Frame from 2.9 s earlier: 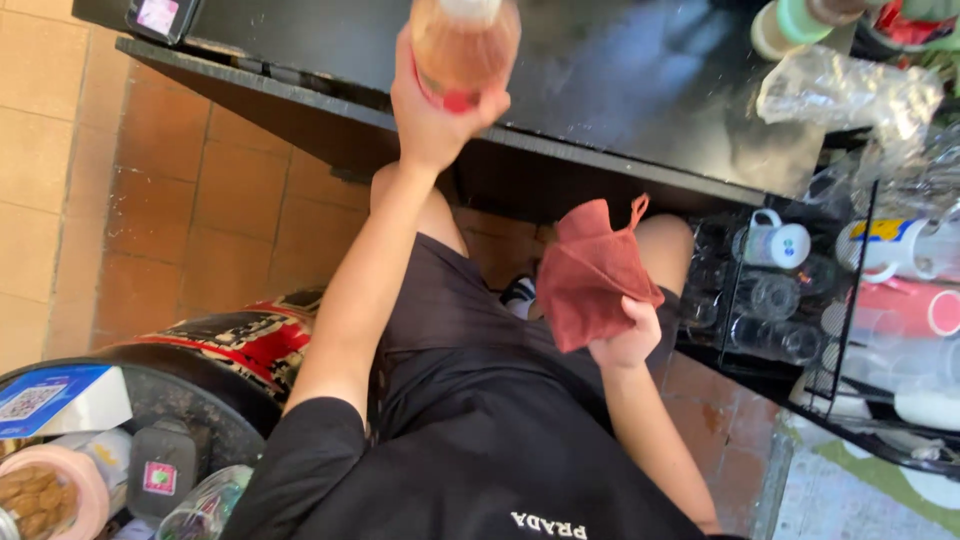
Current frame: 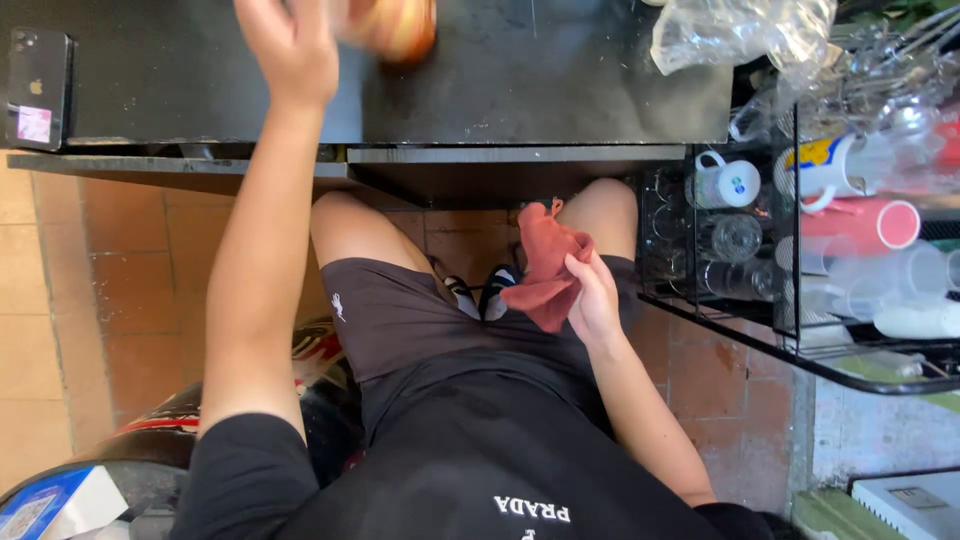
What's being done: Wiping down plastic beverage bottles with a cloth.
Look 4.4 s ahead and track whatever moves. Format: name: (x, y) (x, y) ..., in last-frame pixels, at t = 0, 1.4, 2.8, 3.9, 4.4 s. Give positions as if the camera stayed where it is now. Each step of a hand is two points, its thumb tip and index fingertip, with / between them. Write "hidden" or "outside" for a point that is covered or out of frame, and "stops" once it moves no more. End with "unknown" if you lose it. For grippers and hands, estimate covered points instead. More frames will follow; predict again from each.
peach-label plastic bottle with white cap: (387, 25) (409, 333) (409, 308) (420, 330) (396, 354)
reddish-brown cloth: (546, 267) (479, 317) (536, 285) (553, 287) (511, 315)
left hand: outside (395, 334)/(397, 263) (281, 321)/(293, 253) (336, 355)/(329, 311) (353, 387)/(342, 340)
right hand: (572, 254)/(561, 234) (433, 323)/(436, 259) (482, 305)/(462, 259) (512, 278)/(474, 250) (484, 290)/(455, 261)

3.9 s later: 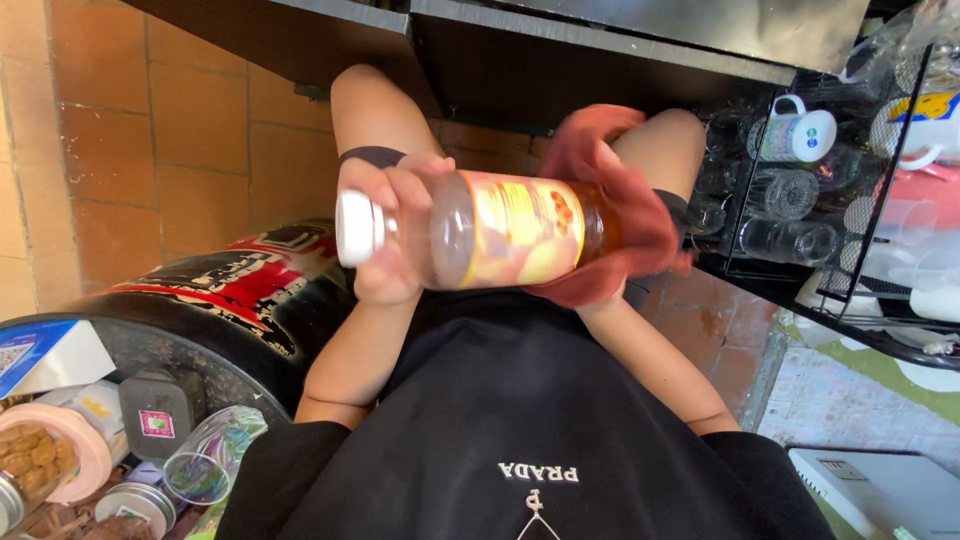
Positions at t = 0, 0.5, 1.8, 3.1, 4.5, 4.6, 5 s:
peach-label plastic bottle with white cap: (487, 229) (464, 251) (515, 250) (473, 222) (554, 216) (545, 211) (550, 165)
reddish-brown cloth: (627, 210) (581, 232) (564, 228) (517, 228) (615, 161) (594, 159) (616, 161)
left hand: (387, 244)/(384, 190) (410, 280)/(403, 224) (542, 271)/(546, 230) (455, 228)/(476, 125) (474, 163)/(529, 194) (459, 170)/(515, 201) (491, 217)/(489, 142)
right hand: (586, 192)/(538, 158) (561, 198)/(521, 164) (565, 210)/(606, 148) (539, 279)/(505, 275) (625, 185)/(608, 138) (579, 183)/(580, 146) (614, 159)/(675, 119)

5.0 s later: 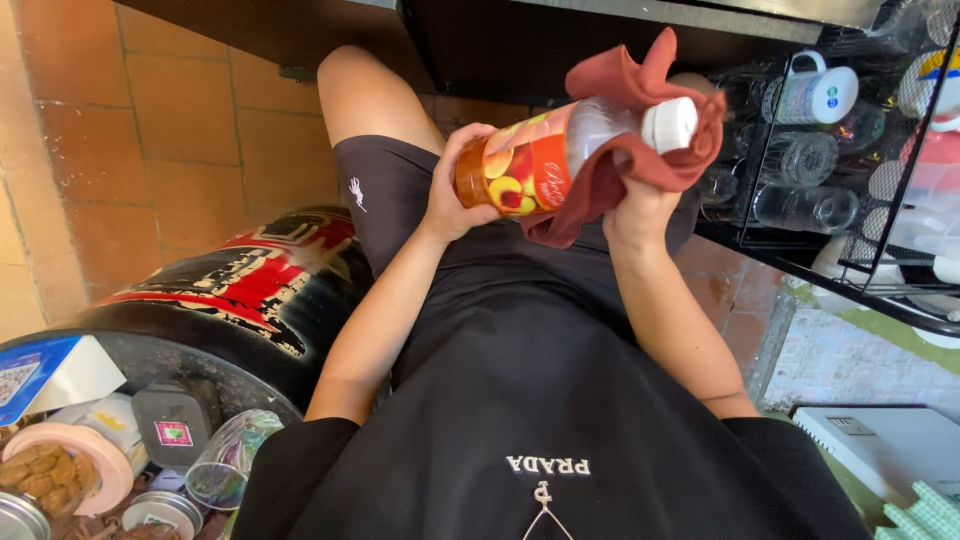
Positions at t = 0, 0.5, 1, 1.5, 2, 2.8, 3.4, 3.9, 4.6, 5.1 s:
peach-label plastic bottle with white cap: (558, 156) (551, 172) (514, 159) (528, 147) (555, 142) (558, 135) (541, 164) (519, 147) (497, 153) (456, 139)
reddish-brown cloth: (630, 150) (676, 141) (630, 139) (639, 125) (639, 103) (651, 113) (611, 115) (554, 185) (545, 144) (517, 126)
left hand: (497, 214)/(490, 130) (454, 166)/(501, 129) (422, 143)/(471, 118) (433, 142)/(477, 117) (475, 182)/(483, 120) (475, 171)/(490, 105) (459, 187)/(508, 112) (445, 178)/(492, 123) (502, 196)/(511, 153) (447, 151)/(458, 106)
right hand: (629, 149)/(695, 101) (626, 140)/(693, 94) (585, 145)/(628, 92) (573, 134)/(634, 78) (603, 126)/(641, 77) (618, 139)/(647, 94) (635, 169)/(612, 94) (542, 162)/(562, 78) (517, 192)/(519, 160) (522, 124)/(504, 93)

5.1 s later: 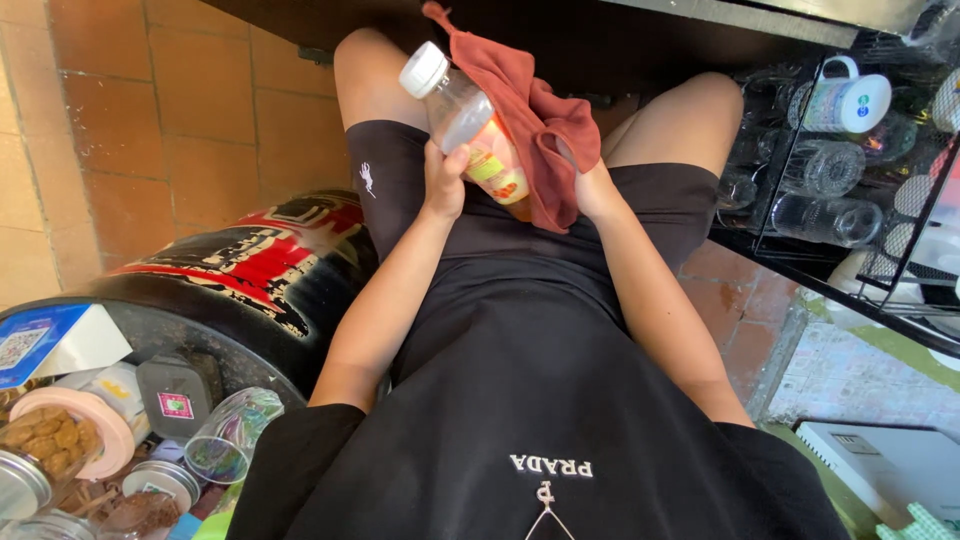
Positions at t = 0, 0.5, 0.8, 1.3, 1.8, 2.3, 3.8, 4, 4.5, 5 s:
peach-label plastic bottle with white cap: (477, 138) (421, 128) (489, 140) (495, 166) (423, 132) (426, 130) (477, 250) (465, 195) (516, 210) (488, 226)
reddish-brown cloth: (540, 127) (551, 109) (702, 92) (888, 113) (586, 175) (575, 173) (570, 252) (594, 195) (692, 149) (619, 153)
left hand: (468, 149)/(480, 104) (407, 144)/(427, 93) (456, 164)/(450, 96) (457, 183)/(486, 114) (362, 164)/(404, 85) (355, 170)/(383, 97) (415, 250)/(421, 204) (359, 192)/(360, 154) (344, 182)/(368, 164) (359, 213)/(367, 175)
right hand: (545, 126)/(528, 93) (663, 123)/(683, 79) (822, 130)/(791, 63) outside (581, 144)/(591, 80) (446, 153)/(490, 57) (540, 285)/(500, 199) (547, 264)/(524, 174) (646, 223)/(604, 165) (661, 194)/(569, 138)

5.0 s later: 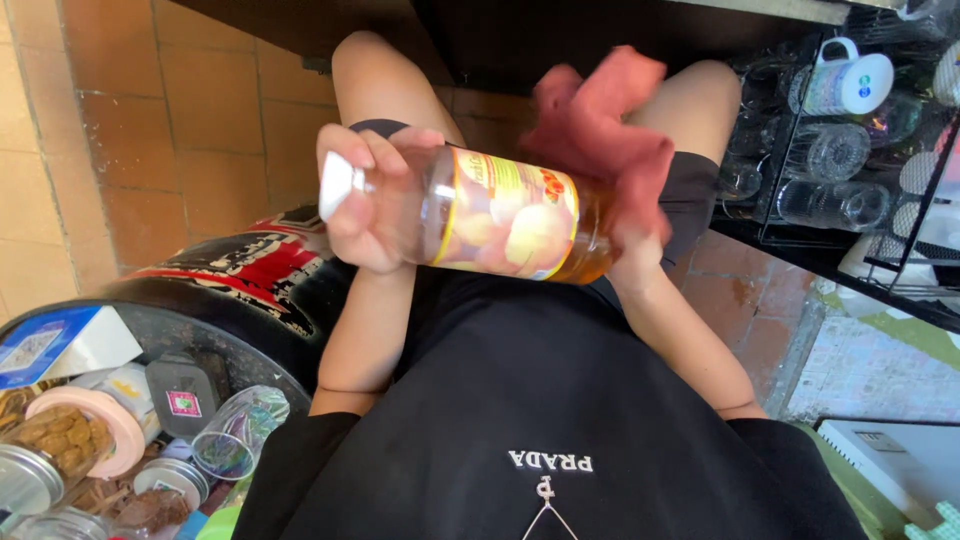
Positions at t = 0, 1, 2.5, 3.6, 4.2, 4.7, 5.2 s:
peach-label plastic bottle with white cap: (480, 210) (471, 209) (500, 210) (459, 196) (591, 166) (565, 119) (558, 161)
reddish-brown cloth: (607, 135) (576, 188) (651, 184) (551, 187) (551, 248) (658, 157) (611, 110)
left hand: (353, 199)/(360, 161) (431, 213)/(414, 174) (429, 231)/(411, 180) (438, 184)/(432, 145) (453, 169)/(472, 108) (496, 153)/(516, 86) (491, 120)/(550, 139)
right hand: (650, 172)/(560, 124) (520, 268)/(511, 168) (586, 197)/(608, 116) (491, 274)/(502, 171) (497, 260)/(490, 181) (582, 253)/(591, 191) (614, 249)/(638, 193)

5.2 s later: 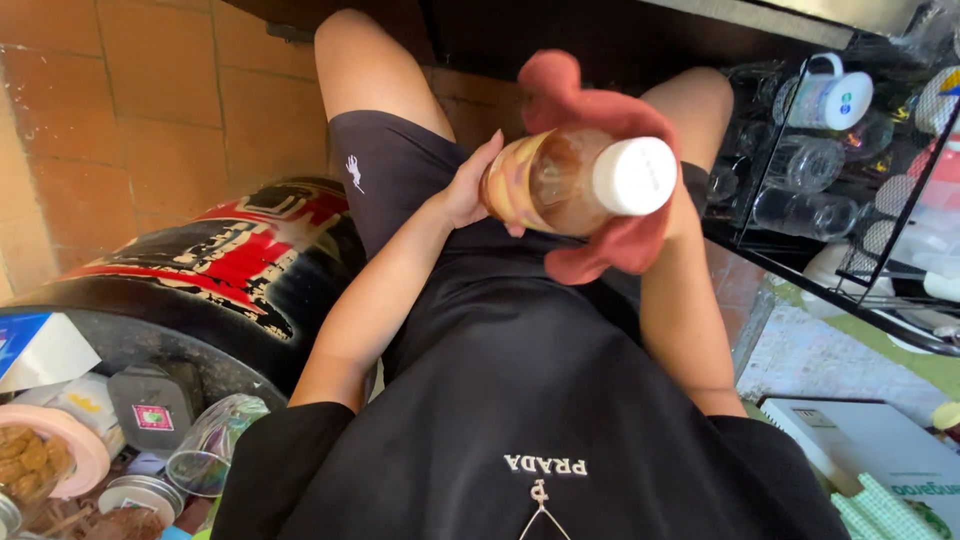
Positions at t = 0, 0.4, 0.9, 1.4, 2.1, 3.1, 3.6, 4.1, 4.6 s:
peach-label plastic bottle with white cap: (562, 180) (606, 131) (605, 119) (613, 151) (601, 135) (579, 151) (591, 147) (480, 118) (496, 153)
reddish-brown cloth: (622, 135) (666, 163) (664, 149) (692, 144) (645, 153) (622, 166) (630, 178) (553, 153) (594, 153)
left hand: (494, 131)/(553, 151) (521, 184)/(524, 82) (527, 180)/(520, 89) (518, 181)/(536, 115) (544, 205)/(531, 109) (491, 153)/(541, 139) (529, 201)/(545, 120) (503, 211)/(511, 136) (540, 206)/(491, 105)
right hand: (616, 275)/(644, 222) (605, 107)/(675, 10) (654, 120)/(719, 69) (660, 157)/(698, 83) (615, 136)/(716, 98) (588, 158)/(625, 90) (603, 152)/(653, 68) (529, 163)/(534, 93) (601, 113)/(554, 99)

